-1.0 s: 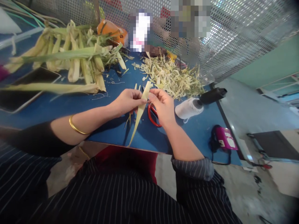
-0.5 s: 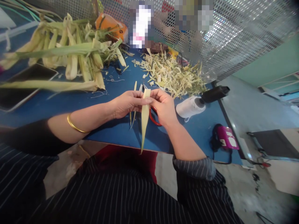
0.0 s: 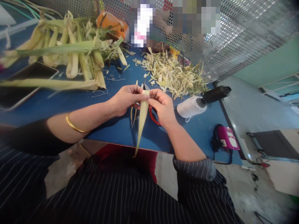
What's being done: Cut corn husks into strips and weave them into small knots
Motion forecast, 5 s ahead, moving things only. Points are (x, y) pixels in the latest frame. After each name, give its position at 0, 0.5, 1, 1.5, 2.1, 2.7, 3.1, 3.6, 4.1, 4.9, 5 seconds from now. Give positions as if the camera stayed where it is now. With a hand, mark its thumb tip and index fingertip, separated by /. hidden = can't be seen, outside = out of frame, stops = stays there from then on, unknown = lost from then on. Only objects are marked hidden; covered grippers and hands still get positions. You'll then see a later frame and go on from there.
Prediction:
pale green corn husk strips: (143, 117) (143, 119) (142, 120) (143, 120) (142, 120) (144, 119) (141, 117) (142, 116) (141, 115) (143, 108) (143, 107)
left hand: (150, 98)/(143, 96) (150, 97)/(147, 97) (149, 96)/(147, 98) (148, 97)/(147, 99) (148, 97)/(147, 99) (145, 94)/(145, 96) (146, 92)/(146, 94) (147, 94)/(146, 98) (145, 93)/(144, 96) (148, 95)/(146, 98) (148, 94)/(145, 97)
right hand: (147, 98)/(147, 96) (149, 96)/(150, 97) (147, 97)/(150, 97) (146, 98)/(150, 99) (146, 97)/(150, 99) (146, 99)/(149, 99) (144, 98)/(149, 100) (150, 96)/(153, 99) (147, 98)/(150, 100) (150, 96)/(154, 101) (150, 96)/(154, 101)

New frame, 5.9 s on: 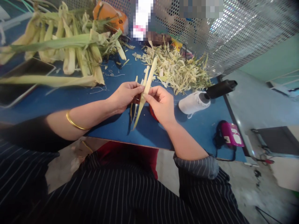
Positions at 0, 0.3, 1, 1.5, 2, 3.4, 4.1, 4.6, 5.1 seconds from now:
pale green corn husk strips: (145, 95) (147, 94) (146, 91) (136, 84) (129, 72) (128, 66) (125, 86) (132, 92) (118, 76)
left hand: (147, 87)/(144, 92) (150, 90)/(147, 95) (148, 90)/(147, 94) (139, 83)/(137, 87) (135, 78)/(133, 82) (129, 74)/(131, 77) (135, 82)/(138, 88) (138, 90)/(138, 95) (122, 72)/(127, 73)
right hand: (145, 94)/(149, 97) (148, 93)/(153, 97) (147, 94)/(150, 97) (180, 99)/(180, 91) (202, 86)/(197, 88) (144, 87)/(142, 89) (162, 66)/(157, 71) (142, 75)/(143, 80) (119, 101)/(128, 95)

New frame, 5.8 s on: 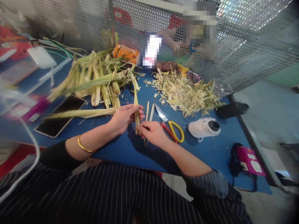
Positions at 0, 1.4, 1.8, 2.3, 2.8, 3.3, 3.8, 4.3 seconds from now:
pale green corn husk strips: (136, 111) (144, 120) (144, 121) (143, 121) (144, 121) (149, 118) (149, 118) (135, 107)
narrow pale corn husk strip: (151, 114) (146, 125) (144, 126) (143, 125) hidden hidden hidden hidden
thin yellowish corn husk strip: (147, 116) (147, 116) (147, 116) (147, 116) (147, 116) (147, 116) (147, 116) (147, 123)
left hand: (138, 106)/(141, 108) (147, 118)/(150, 121) (146, 118)/(149, 121) (146, 118)/(148, 121) (146, 116)/(146, 122) (149, 121)/(148, 128) (149, 120)/(148, 127) (138, 106)/(140, 112)
right hand: (137, 126)/(139, 133) (150, 116)/(151, 118) (150, 116)/(151, 118) (149, 117)/(150, 119) (148, 117)/(150, 120) (146, 118)/(145, 115) (157, 110)/(158, 111) (149, 122)/(147, 123)

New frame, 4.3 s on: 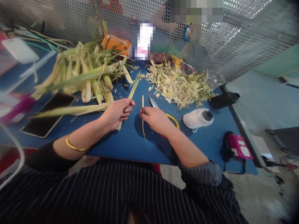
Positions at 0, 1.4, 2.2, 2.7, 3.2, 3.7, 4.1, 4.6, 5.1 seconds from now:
left hand: (132, 100)/(134, 106) (135, 104)/(135, 105) (132, 94)/(132, 103) stops
right hand: (144, 116)/(142, 117) (137, 117)/(139, 117) (128, 133)/(133, 128) (132, 126)/(134, 130) (133, 127)/(136, 130) (128, 132)/(134, 131) stops

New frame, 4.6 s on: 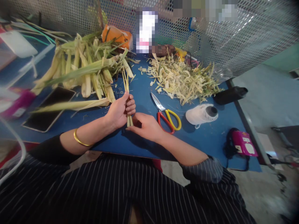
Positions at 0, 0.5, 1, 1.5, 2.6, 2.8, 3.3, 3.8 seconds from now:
pale green corn husk strips: (128, 100) (128, 100) (128, 100) (149, 105) (150, 102) (138, 98) (136, 104) (133, 106)
red and yellow scissors: (166, 113) (166, 113) (166, 113) (166, 113) (166, 113) (164, 114) (159, 116) (159, 116)
left hand: (130, 89)/(131, 98) (130, 89)/(131, 98) (131, 90)/(131, 100) (147, 109)/(142, 118) (150, 102)/(150, 107) (147, 95)/(148, 100) (149, 97)/(150, 101) (150, 98)/(150, 103)
right hand: (126, 128)/(136, 126) (127, 128)/(136, 126) (129, 127)/(135, 124) (149, 102)/(149, 101) (155, 101)/(156, 103) (164, 116)/(171, 115) (188, 108)/(186, 110) (178, 100)/(175, 102)

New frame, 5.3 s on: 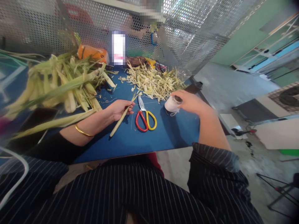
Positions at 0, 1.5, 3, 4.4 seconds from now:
pale green corn husk strips: (123, 116) (121, 112) (119, 111) (115, 115)
red and yellow scissors: (145, 116) (163, 129) (158, 115) (163, 114)
length of white thread: (143, 104) (140, 102) (139, 98) (132, 101)
left hand: (133, 104)/(134, 104) (129, 100)/(130, 101) (132, 101)/(134, 105) (124, 102)/(128, 102)
right hand: (181, 105)/(171, 96) (161, 130)/(156, 125) (149, 107)/(148, 104) (138, 99)/(138, 102)

